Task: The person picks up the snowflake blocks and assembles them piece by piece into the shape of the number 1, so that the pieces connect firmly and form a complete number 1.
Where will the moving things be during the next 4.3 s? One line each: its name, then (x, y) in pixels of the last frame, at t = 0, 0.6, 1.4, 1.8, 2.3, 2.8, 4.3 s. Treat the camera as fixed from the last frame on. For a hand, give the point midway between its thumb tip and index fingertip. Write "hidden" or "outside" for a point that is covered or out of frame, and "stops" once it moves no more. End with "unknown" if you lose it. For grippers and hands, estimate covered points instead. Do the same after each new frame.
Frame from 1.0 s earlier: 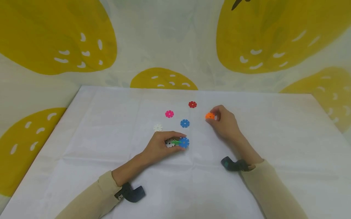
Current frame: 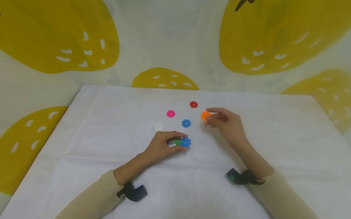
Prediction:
multicolored chain of snowflake blocks: (178, 143) (177, 142) (178, 142) (177, 143) (177, 144) (177, 143) (171, 141)
orange snowflake block: (206, 116) (197, 136) (193, 140) (192, 142) (190, 144) (192, 141) (184, 139)
right hand: (212, 114) (203, 135) (198, 141) (197, 144) (196, 145) (197, 142) (191, 138)

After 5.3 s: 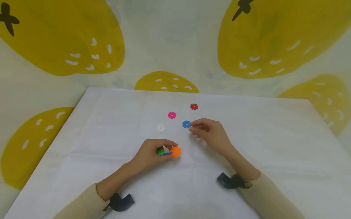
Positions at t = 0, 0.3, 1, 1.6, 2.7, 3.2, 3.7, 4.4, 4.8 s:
light blue snowflake block: (186, 125) (186, 125) (186, 125) (187, 124) (191, 118) (191, 125) (187, 141) (181, 149) (179, 151)
right hand: (194, 128) (192, 121) (190, 124) (190, 125) (193, 118) (194, 126) (189, 141) (184, 151) (182, 154)

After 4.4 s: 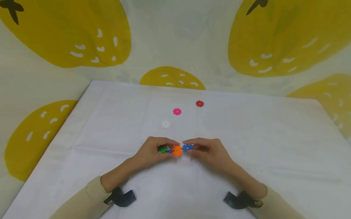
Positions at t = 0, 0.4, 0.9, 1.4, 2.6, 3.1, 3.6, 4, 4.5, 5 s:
right hand: (191, 149) (188, 152) (187, 153) (187, 152) (190, 146) (190, 146) (184, 127) (171, 124) (166, 124) (167, 125)

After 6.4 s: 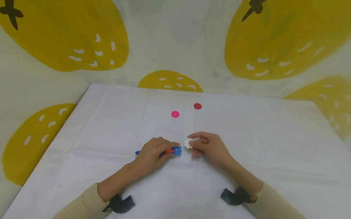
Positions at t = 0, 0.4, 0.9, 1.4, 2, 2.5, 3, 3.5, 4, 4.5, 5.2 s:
multicolored chain of snowflake blocks: (163, 153) (163, 153) (162, 153) (162, 154) (161, 154) (160, 154) (160, 152) (158, 150) (155, 150) stops
white snowflake block: (189, 144) (185, 147) (185, 147) (185, 150) (184, 152) (183, 153) (184, 149) (182, 149) (179, 150) stops
right hand: (193, 141) (190, 145) (190, 145) (190, 149) (189, 149) (188, 151) (190, 150) (188, 150) (186, 153) (197, 135) (202, 109)

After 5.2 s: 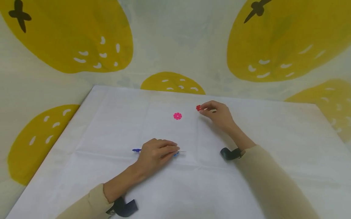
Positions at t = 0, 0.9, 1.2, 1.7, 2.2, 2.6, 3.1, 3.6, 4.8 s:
red snowflake block: (200, 108) (200, 107) (200, 107) (202, 107) (203, 108) (201, 119) (199, 140) (193, 151) (189, 157)
right hand: (204, 110) (202, 107) (203, 108) (203, 108) (205, 107) (204, 118) (202, 139) (196, 150) (192, 156)

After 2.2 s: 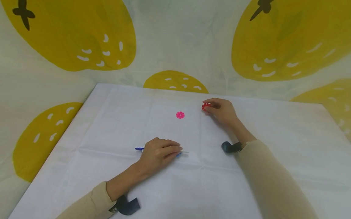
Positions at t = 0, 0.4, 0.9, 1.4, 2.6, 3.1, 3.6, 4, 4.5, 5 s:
red snowflake block: (206, 107) (204, 119) (202, 139) (196, 151) (192, 157) (192, 158) (192, 158) (191, 155) (189, 159) (188, 158)
left hand: (183, 152) (183, 152) (183, 152) (183, 152) (185, 155) (185, 155) (186, 154) (187, 154) (190, 158) (190, 158)
right hand: (208, 106) (207, 117) (205, 139) (199, 150) (194, 156) (194, 156) (194, 157) (194, 154) (192, 156) (195, 151)

